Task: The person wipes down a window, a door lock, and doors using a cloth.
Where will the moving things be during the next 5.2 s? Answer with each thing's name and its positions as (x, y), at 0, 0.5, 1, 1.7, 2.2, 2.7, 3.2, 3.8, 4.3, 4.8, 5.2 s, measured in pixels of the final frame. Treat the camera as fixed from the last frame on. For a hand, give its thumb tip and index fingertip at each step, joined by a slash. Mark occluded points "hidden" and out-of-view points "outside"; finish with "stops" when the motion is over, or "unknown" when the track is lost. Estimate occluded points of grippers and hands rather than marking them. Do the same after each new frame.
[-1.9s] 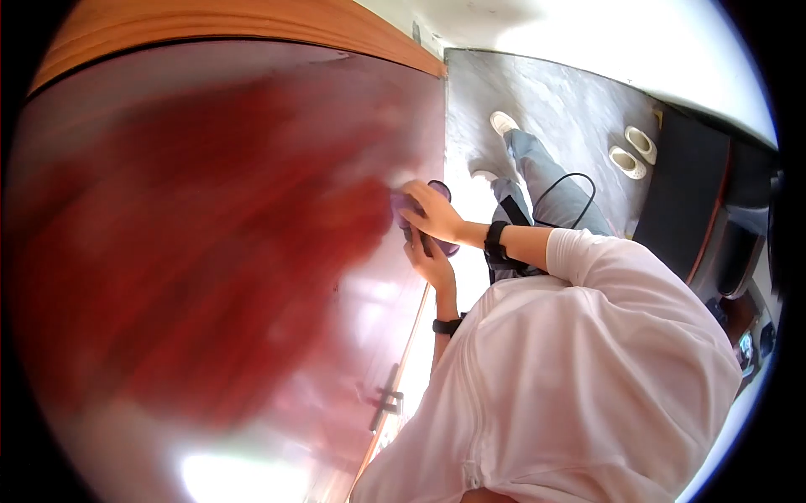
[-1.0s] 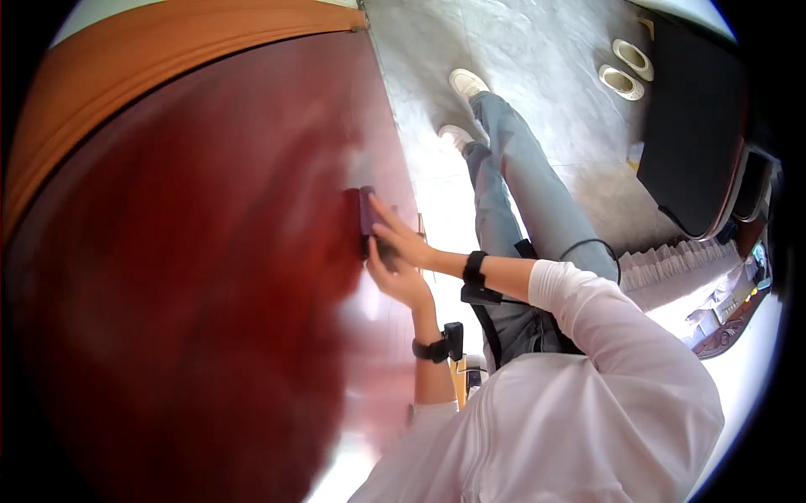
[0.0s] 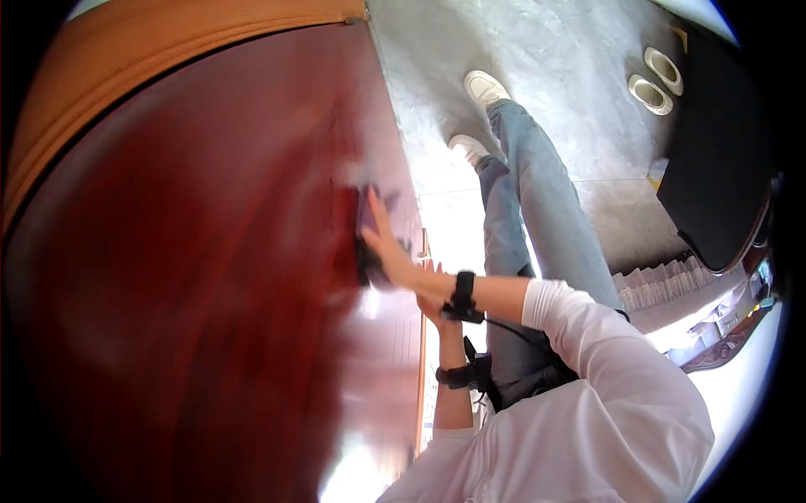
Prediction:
purple cloth: (373, 233) (353, 169) (359, 357) outside outside (505, 462) (519, 456) (526, 479) (486, 487) (524, 493) (547, 493)
dark red wooden door: (220, 264) (220, 264) (220, 264) (220, 264) (220, 264) outside outside outside outside outside outside
left hand: (423, 276)/(420, 263) (445, 277)/(454, 266) (441, 308)/(452, 294) (425, 480)/(412, 465) outside/(457, 498) (495, 465)/(486, 464) (511, 458)/(504, 459) (517, 483)/(511, 479) (480, 489)/(478, 491) (521, 491)/(514, 500) (545, 489)/(541, 499)
right hand: (360, 226)/(370, 187) (343, 172)/(346, 131) (343, 371)/(349, 319) outside outside (422, 474)/(413, 480) (418, 467)/(414, 471) (419, 463)/(414, 465) (462, 477)/(454, 481) (526, 480)/(519, 485) (554, 480)/(545, 487)

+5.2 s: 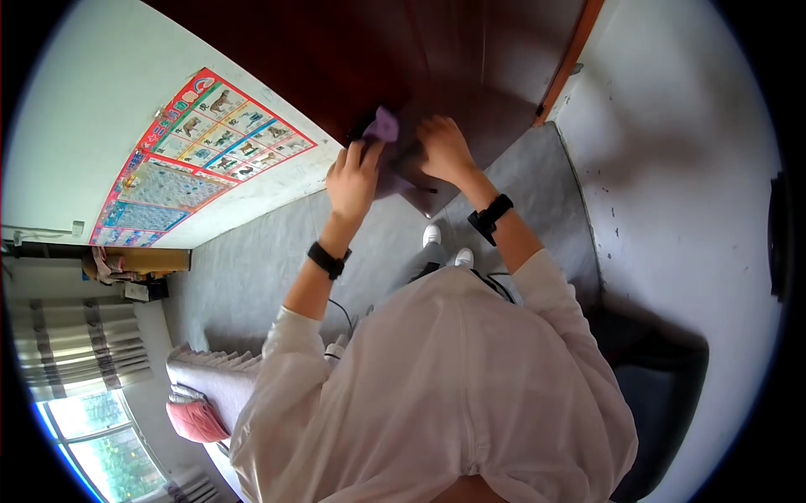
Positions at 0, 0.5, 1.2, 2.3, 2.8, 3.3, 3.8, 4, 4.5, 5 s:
purple cloth: (384, 153) (373, 167) (368, 144) (362, 126) (440, 141) (452, 266) (423, 396) (415, 432) (450, 478) outside
dark red wooden door: (422, 63) (428, 64) (436, 61) outside outside (456, 4) (502, 87) (521, 123) (590, 245) (603, 377)
left hand: (373, 159)/(381, 140) (369, 165)/(356, 150) (373, 156)/(363, 138) (371, 122)/(348, 110) (380, 102)/(380, 86) (355, 104)/(353, 88) (414, 173)/(415, 140) (447, 214)/(459, 193) (521, 266)/(539, 261) (526, 353)/(539, 343)
right hand: (424, 152)/(418, 139) (427, 157)/(419, 138) (423, 156)/(418, 137) (387, 158)/(382, 114) (429, 152)/(452, 130) (440, 270)/(470, 267) (414, 396)/(437, 401) (408, 431)/(429, 439) (446, 477)/(461, 481) outside

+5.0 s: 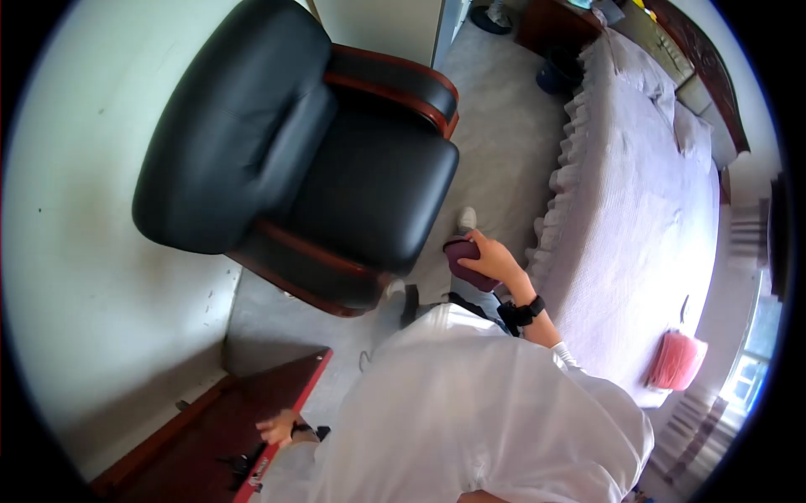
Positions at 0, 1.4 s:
purple cloth: (467, 263) (407, 66)
dark red wooden door: (208, 440) (157, 281)
left hand: (274, 412)/(259, 420) (401, 68)/(387, 86)
right hand: (461, 261)/(466, 238) (420, 58)/(409, 46)

